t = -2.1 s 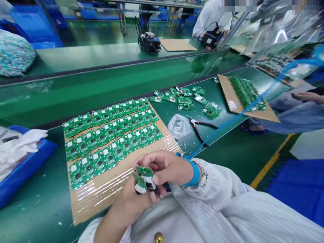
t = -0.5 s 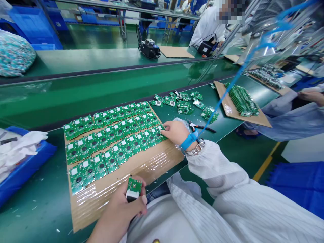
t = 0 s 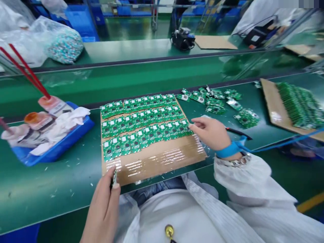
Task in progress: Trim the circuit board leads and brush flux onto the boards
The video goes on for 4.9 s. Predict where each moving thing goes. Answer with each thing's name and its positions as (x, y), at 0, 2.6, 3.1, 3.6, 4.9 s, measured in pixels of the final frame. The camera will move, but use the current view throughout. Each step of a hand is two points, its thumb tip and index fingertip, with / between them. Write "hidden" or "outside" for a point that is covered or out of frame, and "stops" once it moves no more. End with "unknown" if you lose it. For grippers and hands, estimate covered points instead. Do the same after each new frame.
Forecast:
stack of green circuit boards: (215, 106) (211, 105) (210, 106) (207, 109) (208, 108)
right hand: (190, 125)/(190, 122) (210, 111)/(210, 102) (209, 112)/(206, 100) (207, 116)/(203, 100) (212, 105)/(208, 99)

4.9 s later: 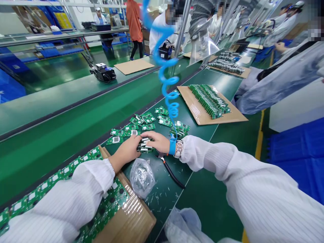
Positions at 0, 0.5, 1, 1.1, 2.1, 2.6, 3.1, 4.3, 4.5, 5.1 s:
stack of green circuit boards: (145, 144) (143, 147) (142, 148) (142, 148) (144, 149) (143, 149) (140, 149) outside outside hidden
left hand: (141, 150)/(142, 140) (138, 156)/(143, 138) (137, 154)/(141, 141) (136, 154)/(141, 144) (140, 155)/(138, 155) (136, 155)/(136, 154) (140, 151)/(135, 147) outside/(131, 213) unknown
right hand: (145, 142)/(140, 136) (146, 132)/(139, 132) (146, 150)/(138, 136) (146, 150)/(138, 136) (146, 147)/(138, 142) (147, 148)/(139, 141) (142, 159)/(136, 141) outside/(108, 204) outside unknown

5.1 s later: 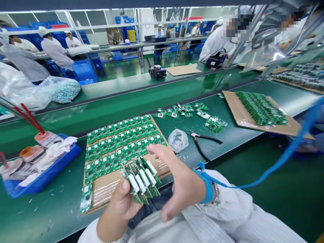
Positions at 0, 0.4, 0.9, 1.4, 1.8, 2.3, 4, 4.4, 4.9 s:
stack of green circuit boards: (141, 179) (144, 173) (145, 169) (148, 168) (149, 164) (147, 165) (148, 173) (148, 176) (149, 170)
black and orange cutting pliers: (199, 140) (199, 140) (199, 140) (199, 140) (199, 140) (199, 140) (199, 140) (198, 139) (217, 139)
left hand: (130, 181)/(138, 173) (133, 168)/(149, 167) (132, 159)/(151, 162) (133, 159)/(143, 159) (136, 155)/(138, 165) (155, 167)/(148, 153) (145, 176)/(146, 164) (150, 177)/(147, 165) (155, 172)/(146, 160)
right hand: (156, 228)/(147, 145) (148, 224)/(142, 143) (144, 210)/(143, 140) (146, 200)/(146, 138) (146, 194)/(146, 139) (146, 172)/(136, 145) unknown

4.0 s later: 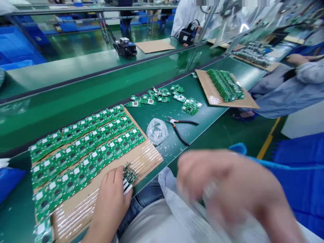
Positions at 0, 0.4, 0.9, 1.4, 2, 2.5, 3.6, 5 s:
stack of green circuit boards: (129, 178) (129, 184) (129, 177) (145, 159) (151, 156) (152, 156) (157, 154) (160, 157)
black and orange cutting pliers: (179, 127) (177, 126) (196, 126) (187, 156) (174, 149) (175, 148) (182, 144) (179, 145)
left hand: (126, 182)/(125, 168) (131, 184)/(126, 171) (136, 178)/(125, 164) (153, 160)/(144, 149) (159, 157)/(148, 144) (159, 158)/(153, 146) (167, 152)/(154, 146) (171, 156)/(158, 147)

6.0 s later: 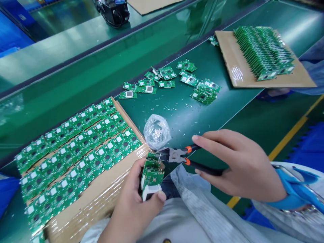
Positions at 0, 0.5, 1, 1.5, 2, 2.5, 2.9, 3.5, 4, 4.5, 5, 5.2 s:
stack of green circuit boards: (152, 177) (153, 193) (155, 190) (156, 184) (153, 176) (149, 191) (149, 194) (153, 189) (152, 185) (153, 182) (152, 174) (149, 176)
black and orange cutting pliers: (190, 157) (188, 163) (183, 160) (181, 157) (178, 155) (185, 162) (188, 167) (180, 167) (178, 167) (177, 164) (176, 160) (180, 158)
left hand: (168, 181)/(153, 162) (169, 209)/(150, 168) (171, 202)/(156, 167) (173, 192)/(156, 162) (169, 180)/(156, 161) (162, 208)/(143, 168) (163, 211)/(145, 169) (167, 200)/(148, 166) (168, 196)/(148, 165) (166, 192)/(146, 163) (164, 177)/(155, 160) (161, 184)/(151, 162)
right hand: (198, 160)/(190, 140) (204, 159)/(190, 147) (194, 158)/(186, 147) (191, 156)/(187, 146) (190, 159)/(182, 144) (201, 157)/(191, 147) (206, 155)/(194, 153) (200, 159)/(188, 154) (191, 163)/(184, 153) (191, 160)/(182, 151) (189, 160)/(180, 148) (194, 157)/(184, 144)

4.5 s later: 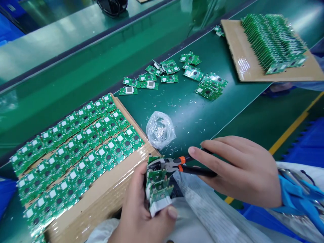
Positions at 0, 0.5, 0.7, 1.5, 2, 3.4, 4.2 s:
stack of green circuit boards: (159, 186) (158, 176) (155, 179) (153, 199) (152, 201) (152, 184) (146, 199)
black and orange cutting pliers: (184, 165) (184, 161) (187, 161) hidden hidden (174, 179) (200, 113)
left hand: (175, 197)/(150, 164) (172, 181)/(159, 160) (170, 188)/(156, 162) (166, 221)/(143, 174) (162, 219)/(141, 174) (163, 194)/(147, 164) (151, 198)/(137, 180)
right hand: (199, 160)/(190, 151) (196, 161)/(187, 147) (202, 157)/(191, 144) (224, 173)/(207, 167) (230, 181)/(206, 172) (202, 170)/(186, 159) (199, 120)/(206, 103)

